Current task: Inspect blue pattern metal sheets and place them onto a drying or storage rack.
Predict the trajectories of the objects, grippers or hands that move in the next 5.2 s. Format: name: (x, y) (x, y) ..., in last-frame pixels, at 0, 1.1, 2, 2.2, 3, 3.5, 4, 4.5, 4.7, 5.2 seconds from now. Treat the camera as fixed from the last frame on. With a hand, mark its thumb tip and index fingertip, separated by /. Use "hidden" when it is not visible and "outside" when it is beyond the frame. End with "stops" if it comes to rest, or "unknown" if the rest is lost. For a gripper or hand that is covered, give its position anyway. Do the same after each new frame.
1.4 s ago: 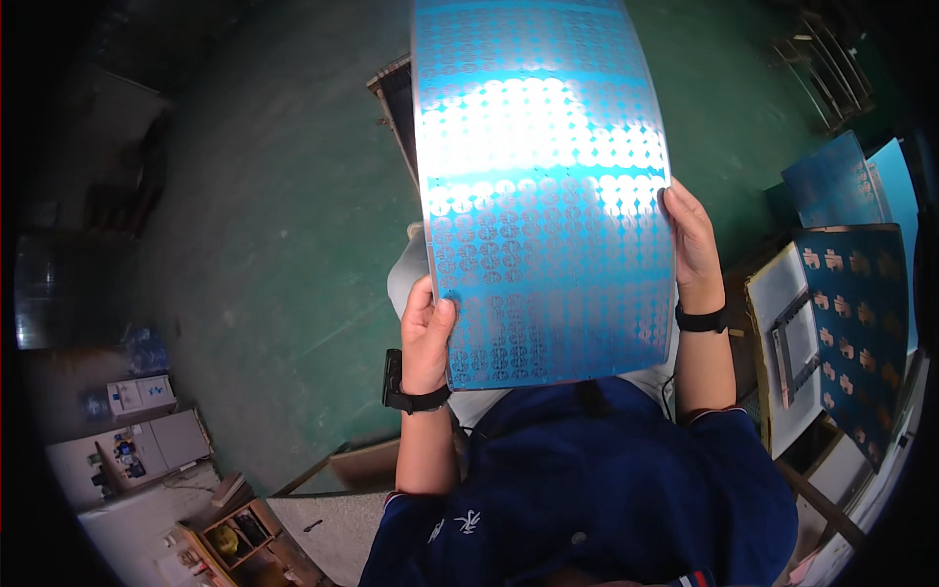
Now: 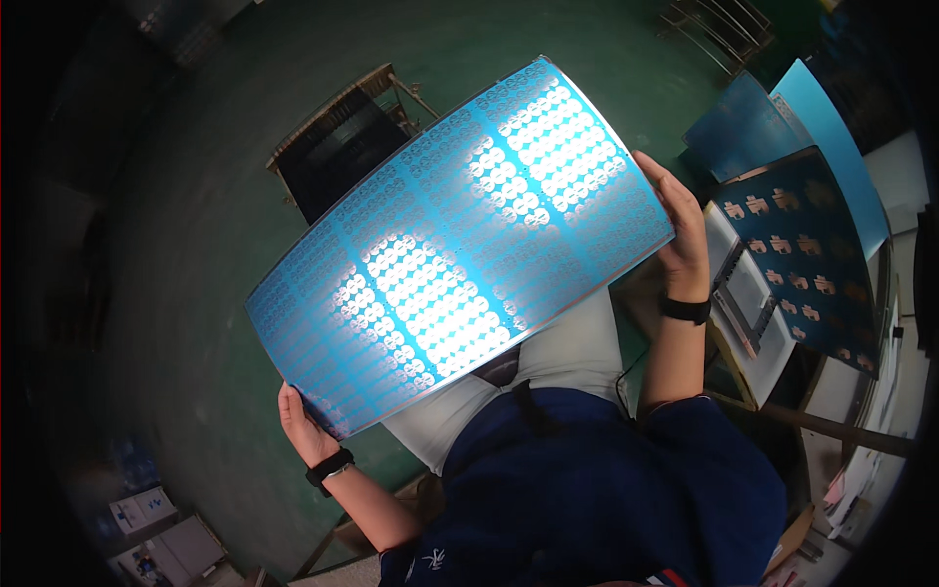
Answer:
blue patterned metal sheet: (455, 247) (460, 321) (317, 266) (326, 278) (372, 283) (400, 204) (435, 222) (463, 269) (462, 266) (455, 266)
left hand: (289, 389)/(292, 376) (273, 405)/(262, 394) (335, 377)/(326, 340) (329, 377)/(319, 342) (322, 385)/(320, 350) (316, 394)/(321, 353) (325, 379)/(322, 357) (290, 394)/(291, 379) (285, 398)/(287, 384) (282, 398)/(285, 386)
right hand: (670, 178)/(638, 158) (651, 191)/(650, 182) (510, 269)/(483, 243) (526, 250)/(493, 239) (526, 231)/(486, 231) (527, 225)/(505, 186) (663, 170)/(649, 153) (679, 176)/(649, 159) (651, 183)/(625, 170) (630, 192)/(608, 178)

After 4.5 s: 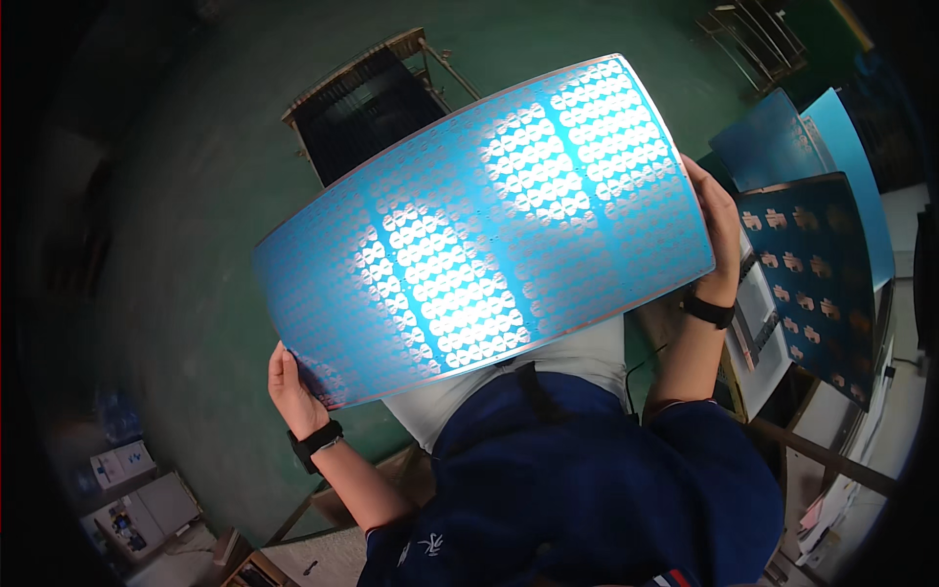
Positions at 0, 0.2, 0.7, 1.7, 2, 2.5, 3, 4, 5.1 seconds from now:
blue patterned metal sheet: (484, 238) (483, 235) (475, 235) (458, 271) (425, 297) (335, 198) (415, 187) (460, 207) (476, 257)
left hand: (284, 353)/(286, 338) (278, 357)/(281, 343) (274, 358)/(278, 345) (251, 359)/(249, 330) (242, 357)/(262, 323) (364, 332)/(343, 294) (340, 338)/(341, 292) (295, 355)/(297, 335) (286, 360)/(275, 345)
right hand: (711, 176)/(681, 156) (683, 179)/(657, 162) (661, 184)/(640, 167) (662, 188)/(658, 171) (630, 192)/(604, 188) (543, 236)/(517, 212) (547, 210)/(524, 172) (697, 158)/(680, 128) (679, 156)/(655, 150)

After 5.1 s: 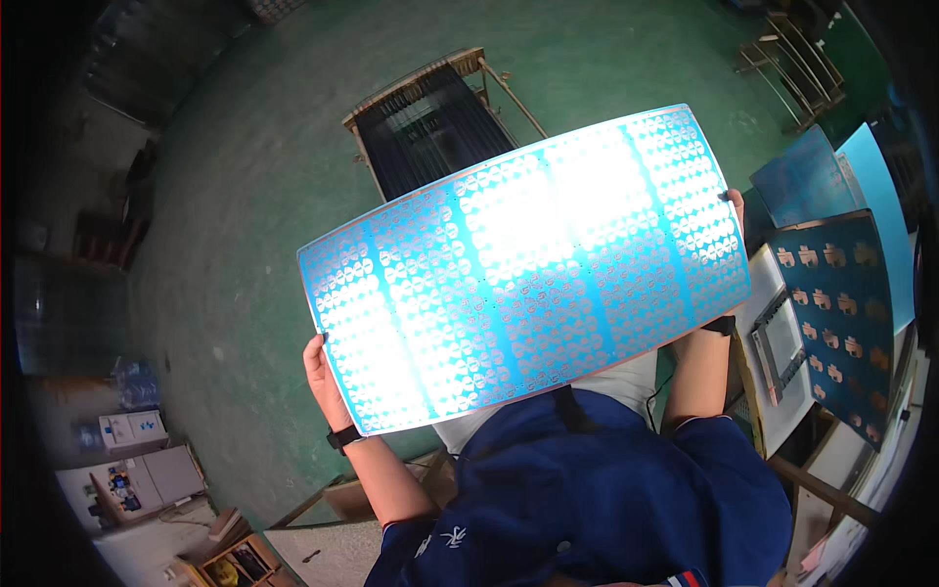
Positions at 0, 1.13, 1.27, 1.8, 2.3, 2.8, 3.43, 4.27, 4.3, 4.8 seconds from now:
blue patterned metal sheet: (528, 271) (513, 125) (511, 124) (466, 134) (462, 146) hidden hidden hidden hidden hidden
blue patterned metal sheet: hidden hidden hidden hidden hidden hidden (450, 140) (430, 170) (432, 172) (427, 152)
left hand: (330, 350)/(321, 335) (479, 292)/(487, 286) (455, 278)/(462, 271) (451, 249)/(438, 231) (455, 249)/(442, 229) (460, 250)/(447, 230) (457, 250)/(446, 232) (333, 218)/(336, 195) (333, 219)/(336, 196) (339, 209)/(340, 185)
right hand: (720, 190)/(699, 183) (572, 217)/(568, 192) (568, 198)/(568, 169) (517, 173)/(514, 150) (502, 194)/(498, 173) (490, 209)/(487, 194) (495, 162)/(501, 161) (596, 142)/(558, 146) (596, 143)/(557, 147) (581, 153)/(558, 157)

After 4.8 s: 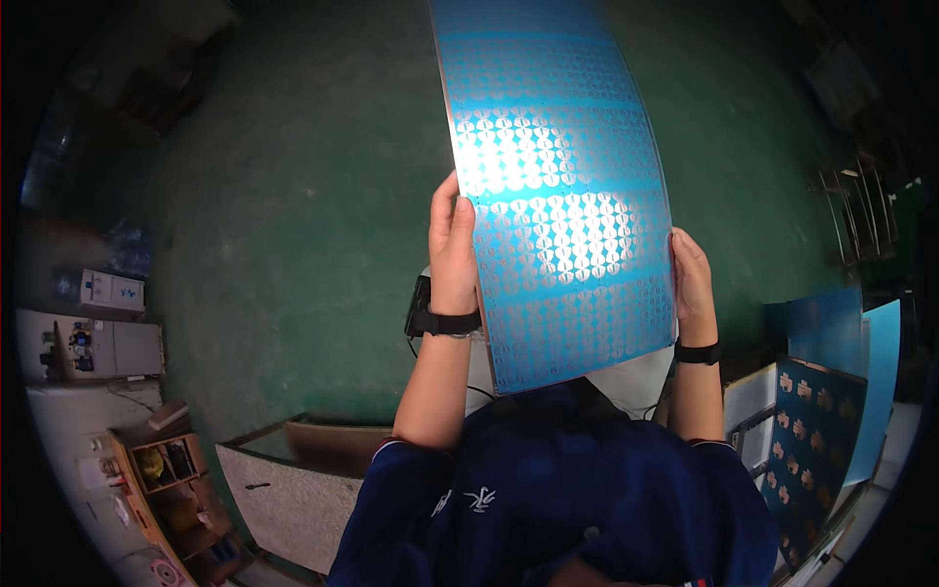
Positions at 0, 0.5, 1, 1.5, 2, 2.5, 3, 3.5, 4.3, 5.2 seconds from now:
blue patterned metal sheet: (558, 176) (595, 141) (588, 101) (611, 208) (601, 211) (604, 162) (596, 123) (598, 141) (592, 152) (588, 231)
left hand: (464, 196)/(467, 169) (468, 195)/(472, 181) (460, 162)/(453, 143) (489, 186)/(482, 148) (449, 177)/(485, 149) (488, 203)/(486, 171) (482, 225)/(479, 194) (495, 235)/(491, 201) (424, 234)/(459, 210) (375, 247)/(383, 235)
right hand: (676, 233)/(655, 226) (718, 190)/(699, 169) (719, 194)/(713, 170) (719, 176)/(716, 154) (717, 180)/(711, 149) (718, 189)/(713, 157) (709, 201)/(702, 169) (705, 201)/(700, 169) (700, 195)/(691, 172) (775, 259)/(767, 238)

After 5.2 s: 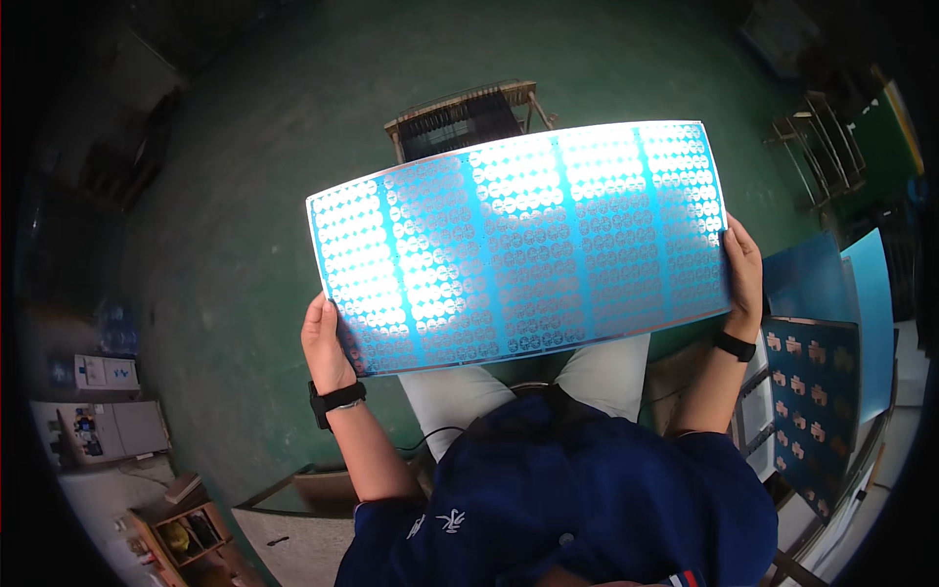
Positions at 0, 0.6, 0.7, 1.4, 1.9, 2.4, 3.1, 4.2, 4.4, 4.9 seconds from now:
blue patterned metal sheet: (524, 247) (507, 244) (511, 234) (541, 272) (568, 261) (572, 167) (540, 162) (515, 184) (508, 180) (510, 177)
left hand: (329, 301)/(335, 287) (332, 301)/(338, 283) (333, 304)/(336, 285) (350, 311)/(354, 293) (382, 311)/(378, 297) (506, 305)/(500, 302) (452, 327)/(448, 301) (504, 288)/(497, 259) unknown
right hand: (731, 228)/(720, 208) (732, 235)/(724, 216) (735, 234)/(728, 218) (745, 230)/(718, 211) (726, 256)/(705, 230) (602, 261)/(597, 237) (640, 256)/(624, 225) (558, 221)/(555, 194) (556, 214)/(552, 187) (555, 210)/(550, 183)

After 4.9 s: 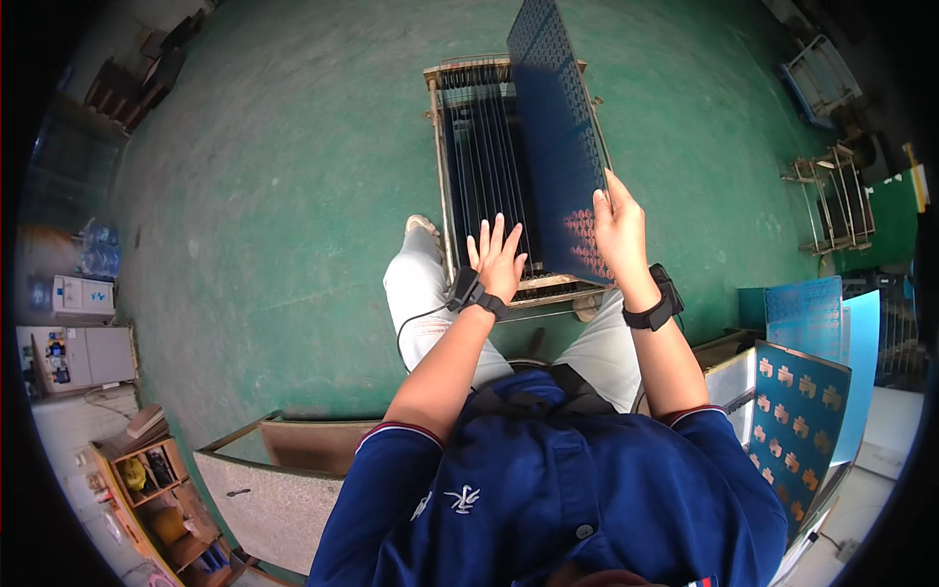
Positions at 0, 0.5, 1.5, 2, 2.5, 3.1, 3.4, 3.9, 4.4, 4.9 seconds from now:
blue patterned metal sheet: hidden hidden hidden hidden (571, 133) (555, 171) (550, 180) (581, 174) (591, 136) (565, 178)
left hand: (520, 258)/(519, 226) (520, 259)/(519, 229) (522, 261)/(521, 229) (522, 261)/(516, 227) (501, 230)/(494, 208) (459, 204)/(466, 180) (444, 206)/(450, 182) (468, 243)/(474, 209) (417, 277)/(440, 246) (344, 272)/(354, 256)
right hand: (601, 190)/(601, 162) (601, 184)/(598, 158) (543, 210)/(544, 188) (523, 228)/(529, 216) (655, 177)/(648, 188) (698, 215)/(661, 196) (692, 214)/(649, 197) (694, 212)/(670, 193) (675, 214)/(670, 181) (779, 236)/(764, 206)

